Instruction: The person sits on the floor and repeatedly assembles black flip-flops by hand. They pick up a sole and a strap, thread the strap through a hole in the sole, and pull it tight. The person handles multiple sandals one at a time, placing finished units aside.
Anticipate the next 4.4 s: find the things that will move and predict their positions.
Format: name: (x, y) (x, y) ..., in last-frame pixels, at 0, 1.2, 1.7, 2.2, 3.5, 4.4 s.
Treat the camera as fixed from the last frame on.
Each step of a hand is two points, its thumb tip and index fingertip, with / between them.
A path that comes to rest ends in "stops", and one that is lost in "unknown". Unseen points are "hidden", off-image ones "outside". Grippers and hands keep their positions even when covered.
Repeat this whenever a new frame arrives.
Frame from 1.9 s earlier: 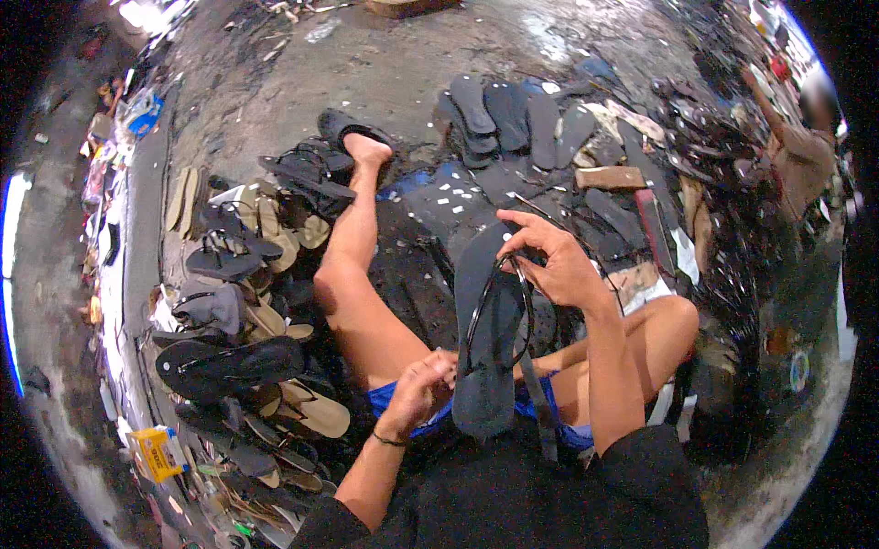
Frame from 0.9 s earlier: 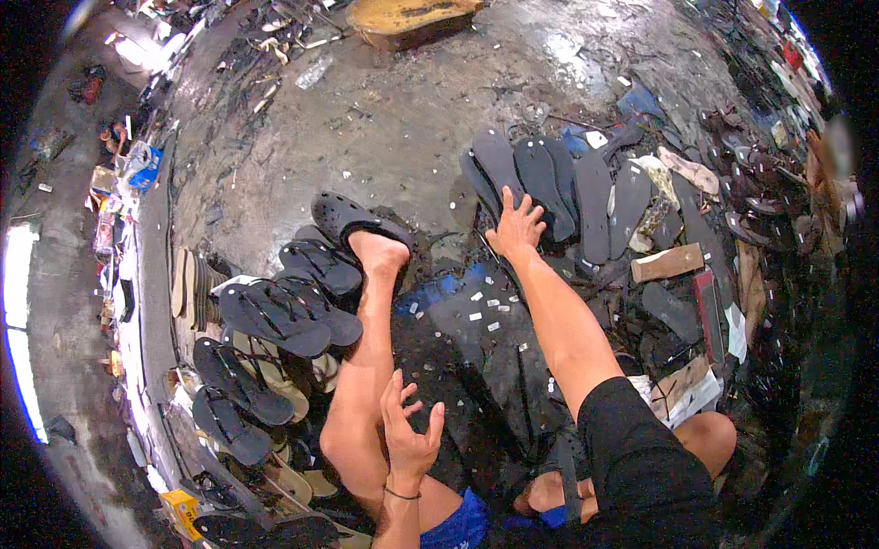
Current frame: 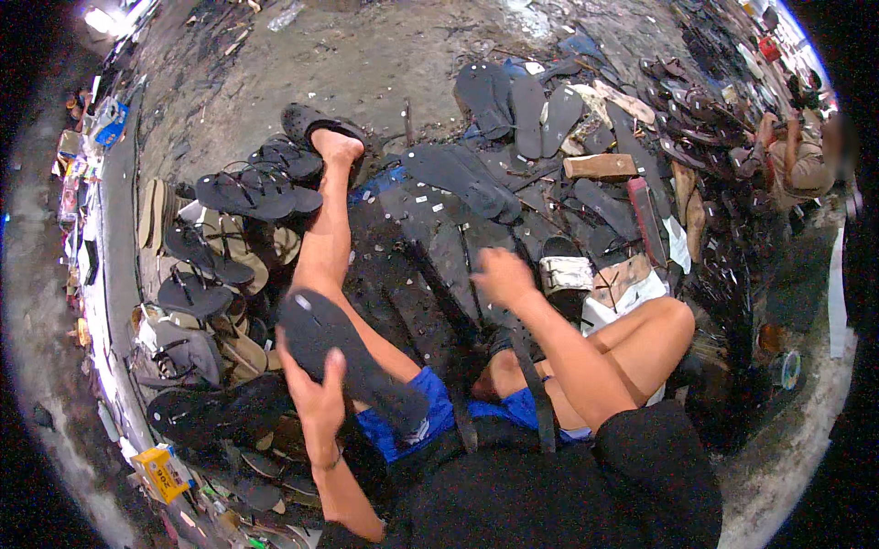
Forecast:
black flip-flop sole: (352, 360) (369, 408) (369, 408) (372, 392) (410, 402) (422, 360)
black flip-flop strap: hidden (428, 305) (420, 310) (410, 339) (425, 391) (449, 324)
left hand: (339, 349)/(290, 323) (408, 294)/(389, 261) (406, 303)/(391, 270) (361, 363)/(312, 348) (416, 404)/(408, 381) (436, 403)/(409, 384)
right hand: (475, 276)/(483, 265) (440, 306)/(432, 289) (431, 326)/(424, 308) (418, 350)/(413, 334) (433, 394)/(433, 387) (467, 333)/(470, 322)

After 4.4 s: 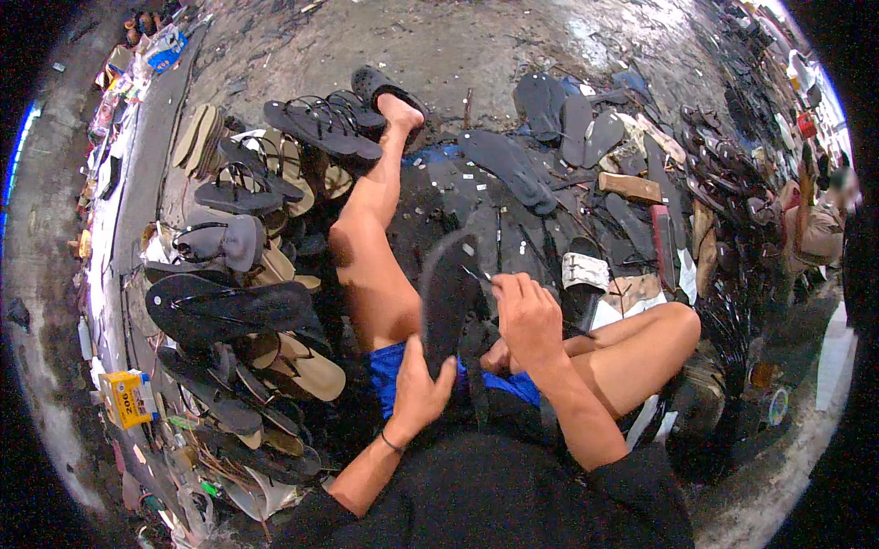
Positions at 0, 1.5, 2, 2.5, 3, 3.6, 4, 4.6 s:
black flip-flop sole: (446, 313) (447, 280) (445, 303) (426, 333) (446, 339) (464, 336) (430, 278) (471, 248)
black flip-flop strap: (483, 279) (499, 271) (510, 289) hidden hidden hidden (439, 258) (474, 216)
left hand: (451, 358)/(429, 333) (443, 354)/(430, 297) (411, 378)/(411, 325) (405, 318)/(398, 309) (448, 342)/(442, 306) (464, 344)/(462, 303) (401, 294)/(390, 272) (473, 276)/(465, 249)
right hand: (498, 290)/(503, 281) (516, 279)/(539, 226) (523, 275)/(517, 272) (470, 328)/(472, 315) (473, 334)/(479, 328) (485, 335)/(491, 320) (510, 302)/(521, 257) (493, 274)/(486, 261)

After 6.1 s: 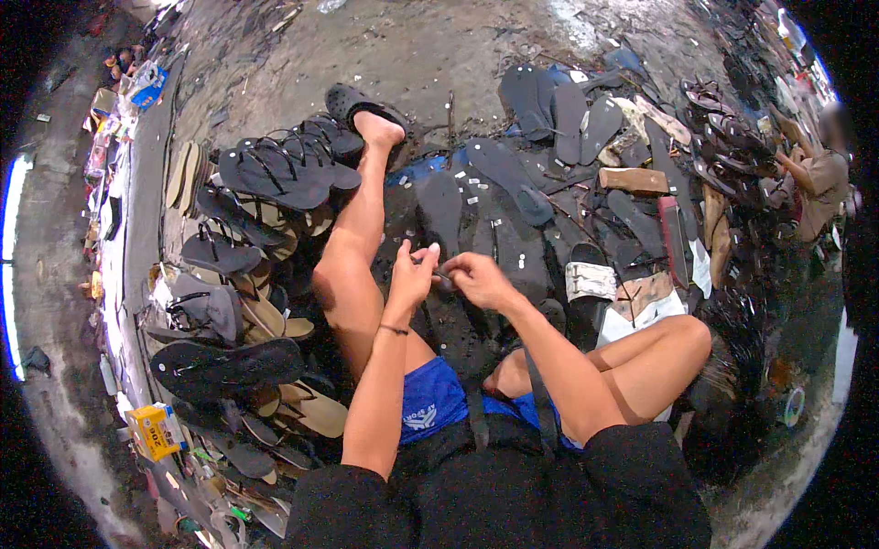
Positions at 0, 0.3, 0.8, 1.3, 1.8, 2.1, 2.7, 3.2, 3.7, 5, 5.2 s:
black flip-flop strap: hidden (468, 278) (474, 262) (458, 289) (447, 309) (441, 315) (445, 305) (445, 315) (445, 335) (508, 179) (521, 179)
left hand: (430, 250)/(409, 239) (402, 232)/(396, 224) (403, 233)/(402, 216) (415, 249)/(414, 237) (418, 259)/(416, 241) (419, 265)/(415, 244) (419, 269)/(414, 243) (420, 279)/(417, 253) (428, 292)/(428, 262) (459, 154)/(460, 148) (463, 207)/(431, 185)
right hand: (466, 265)/(464, 257) (465, 282)/(478, 270) (481, 265)/(477, 263) (464, 310)/(463, 300) (460, 322)/(457, 312) (462, 333)/(456, 314) (460, 340)/(458, 316) (464, 352)/(466, 325) (464, 363)/(457, 339) (508, 183)/(509, 176) (521, 186)/(521, 177)

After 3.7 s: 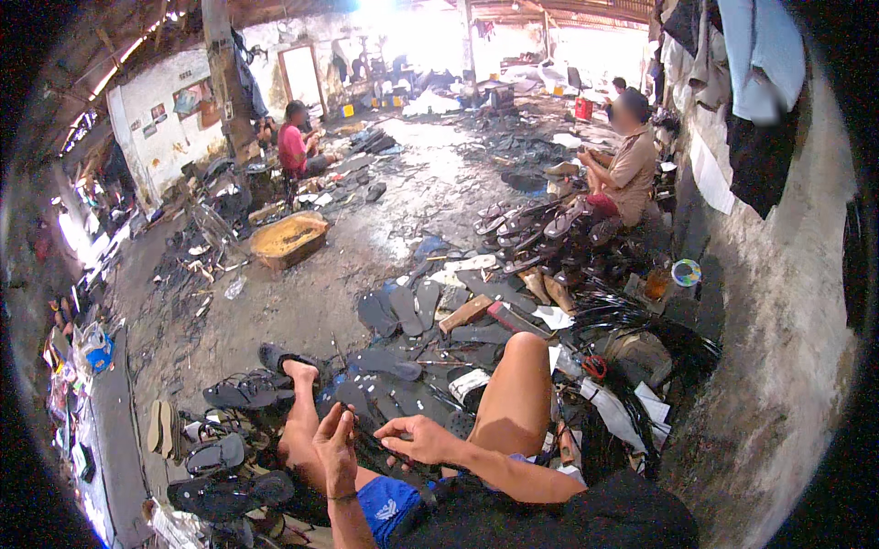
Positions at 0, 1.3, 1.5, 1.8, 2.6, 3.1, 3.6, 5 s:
black flip-flop sole: (357, 409) (357, 409) (365, 416) (356, 404) (372, 450) (380, 456) (384, 454) (346, 415)
black flip-flop strap: (368, 435) (367, 353) (371, 348) (371, 360) (379, 438) (383, 439) (397, 444) (361, 386)
left hand: (346, 413)/(341, 403) (343, 359)/(345, 358) (373, 401)/(346, 398) (354, 404)/(335, 395) (378, 453)/(365, 441) (380, 453)/(368, 439) (389, 454)/(381, 439) (377, 440)/(362, 431)
right hand: (383, 440)/(376, 434) (367, 355)/(368, 352) (372, 351)/(372, 348) (371, 363)/(374, 361) (375, 437)/(384, 434) (381, 442)/(383, 436) (397, 442)/(402, 438) (394, 433)/(399, 434)

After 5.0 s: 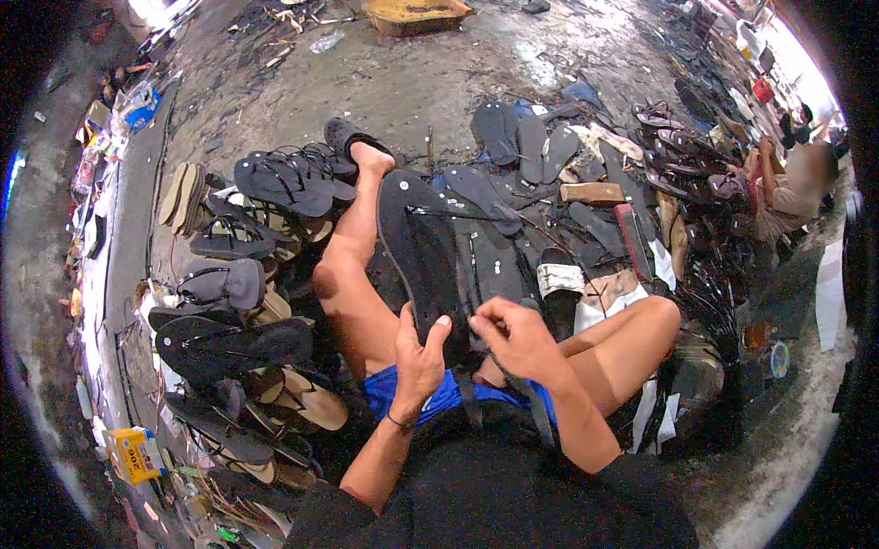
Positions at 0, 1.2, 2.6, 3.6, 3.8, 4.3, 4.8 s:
black flip-flop sole: (423, 268) (441, 317) (459, 350) (448, 283) (441, 268) (292, 191) (280, 196)
black flip-flop sole: (483, 198) (483, 198) (483, 198) (483, 198) (483, 198) (480, 198) (383, 269)
black flip-flop strap: (460, 233) (541, 275) hidden (448, 253) (435, 235) (285, 179) (277, 187)
left hand: (448, 320)/(433, 295) (402, 356)/(391, 332) (450, 347)/(440, 306) (468, 315)/(451, 284) (458, 289)/(434, 266) (335, 201)/(288, 189) (355, 263)/(320, 245)
right hand: (473, 320)/(476, 320) (571, 248)/(558, 241) (474, 350)/(484, 321) (480, 268)/(476, 249) (474, 295)/(467, 287) (467, 227)/(478, 206) (453, 278)/(462, 259)

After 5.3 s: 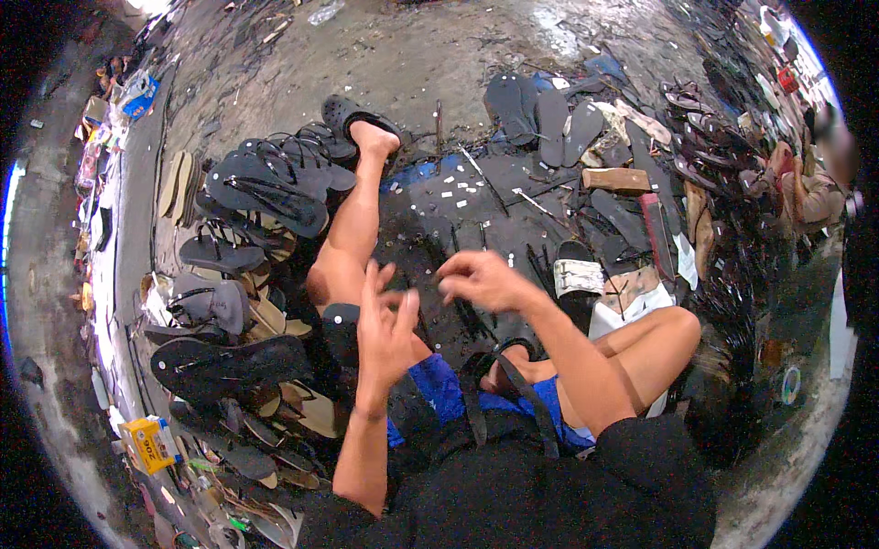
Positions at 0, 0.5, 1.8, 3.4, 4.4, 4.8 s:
black flip-flop sole: (385, 373) (385, 373) (385, 373) (414, 371) (440, 350) (438, 347)
black flip-flop strap: hidden (465, 254) (430, 296) (427, 360) (471, 342) (507, 333)
left hand: (399, 292)/(384, 270) (357, 268)/(344, 249) (424, 302)/(417, 275) (409, 376)/(403, 363) (443, 373)/(431, 340) (405, 417)/(405, 385)
right hand: (456, 282)/(452, 275) (463, 263)/(467, 256) (440, 326)/(439, 299) (432, 364)/(436, 355) (465, 345)/(475, 334) (526, 319)/(531, 308)

